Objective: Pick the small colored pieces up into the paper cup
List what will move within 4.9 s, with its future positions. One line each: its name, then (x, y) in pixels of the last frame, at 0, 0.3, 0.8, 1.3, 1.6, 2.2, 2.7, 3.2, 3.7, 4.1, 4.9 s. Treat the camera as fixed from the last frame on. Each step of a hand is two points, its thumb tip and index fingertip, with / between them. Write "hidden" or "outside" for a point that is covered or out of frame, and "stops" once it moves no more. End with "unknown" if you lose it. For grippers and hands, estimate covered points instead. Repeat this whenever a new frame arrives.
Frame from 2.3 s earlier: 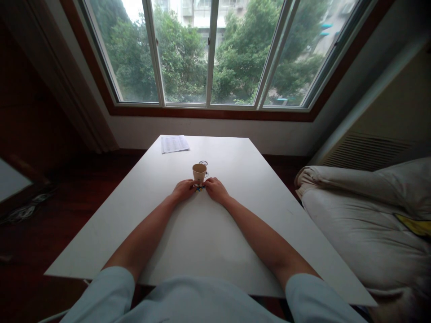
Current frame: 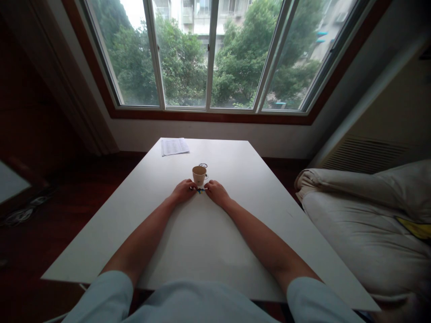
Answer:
right hand: (207, 189)/(205, 189) (207, 189)/(205, 190) (208, 190)/(205, 190) (207, 189)/(204, 190) (206, 190)/(203, 190) (207, 189)/(205, 190) (207, 186)/(205, 188) (208, 175)/(206, 176) (205, 171)/(203, 172) (205, 173)/(203, 173) (213, 179)/(212, 180)

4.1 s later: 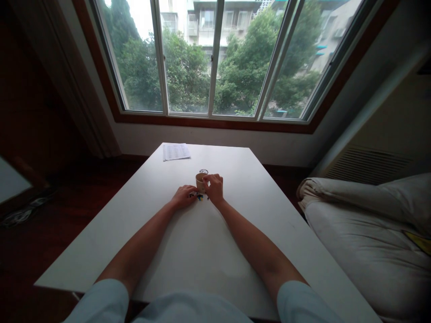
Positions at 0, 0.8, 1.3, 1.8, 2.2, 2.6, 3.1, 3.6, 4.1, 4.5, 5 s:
small dark piece: hidden (207, 193) (207, 192) (212, 185) (213, 177) hidden hidden hidden hidden hidden hidden
right hand: (205, 180)/(204, 180) (213, 186)/(213, 187) (208, 193)/(208, 193) (214, 187)/(213, 186) (216, 181)/(212, 177) (206, 184)/(203, 177) (213, 180)/(210, 177) (217, 179)/(214, 180) (215, 184)/(215, 187) stops

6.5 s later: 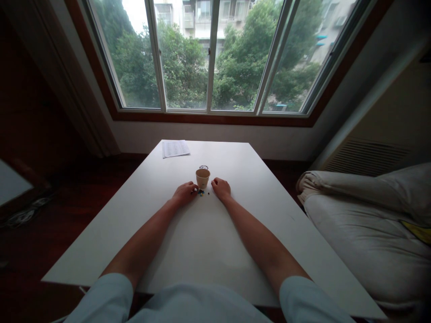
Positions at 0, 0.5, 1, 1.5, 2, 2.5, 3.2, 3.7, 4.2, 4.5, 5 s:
small colored piece: hidden hidden (198, 193) (199, 192) (198, 190) (199, 185) (197, 178) hidden hidden hidden hidden
left hand: (197, 192)/(200, 189) (195, 193)/(199, 191) (196, 192)/(201, 191) (198, 191)/(201, 192) (198, 193)/(202, 191) (196, 189)/(200, 190) (196, 183)/(200, 178) (203, 187)/(207, 178) (201, 188)/(206, 178) (193, 182)/(195, 175) (194, 188)/(195, 187)

